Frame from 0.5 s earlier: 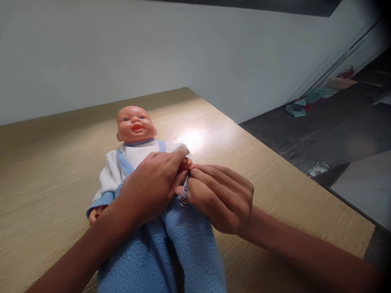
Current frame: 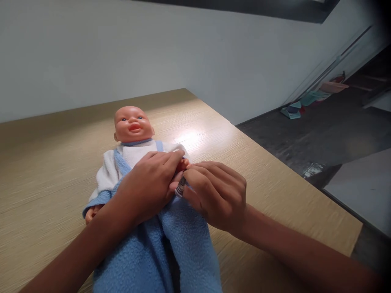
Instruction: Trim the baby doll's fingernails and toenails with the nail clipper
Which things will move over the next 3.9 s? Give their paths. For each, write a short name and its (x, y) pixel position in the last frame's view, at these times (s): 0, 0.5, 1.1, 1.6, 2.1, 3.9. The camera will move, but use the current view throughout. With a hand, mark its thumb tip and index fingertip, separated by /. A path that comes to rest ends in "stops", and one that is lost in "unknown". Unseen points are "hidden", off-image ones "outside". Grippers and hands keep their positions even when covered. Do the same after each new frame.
metal nail clipper: (181, 186) (204, 183) (198, 183) (204, 174) (213, 162) (203, 183)
left hand: (182, 170)/(187, 160) (188, 170)/(188, 157) (188, 169)/(187, 157) (189, 169)/(186, 159) (188, 178)/(186, 174) (125, 223)/(125, 194)
right hand: (182, 181)/(183, 183) (192, 193)/(206, 173) (190, 192)/(203, 179) (192, 184)/(202, 167) (204, 162)/(209, 159) (196, 195)/(203, 183)

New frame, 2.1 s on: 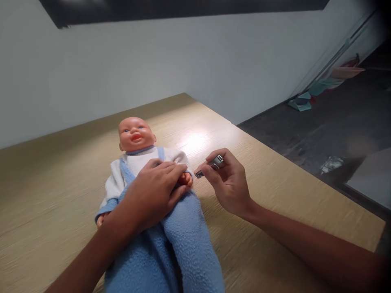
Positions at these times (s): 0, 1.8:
metal nail clipper: (210, 166) (200, 187)
left hand: (188, 182)/(187, 178) (131, 229)/(131, 201)
right hand: (201, 167)/(207, 163) (194, 199)/(199, 188)

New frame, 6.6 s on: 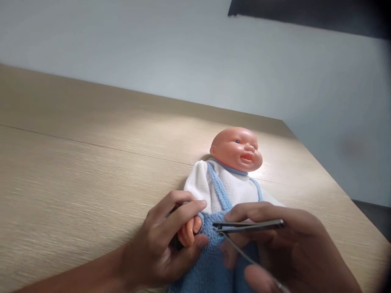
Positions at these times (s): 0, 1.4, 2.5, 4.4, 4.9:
metal nail clipper: (247, 234) (222, 275) hidden (201, 276) (200, 276)
left hand: (204, 234)/(208, 205) (200, 228)/(203, 223) (198, 227)/(203, 226) (198, 223)/(199, 227) (198, 224)/(199, 227)
right hand: (244, 264)/(246, 212) (233, 275)/(220, 272) unknown

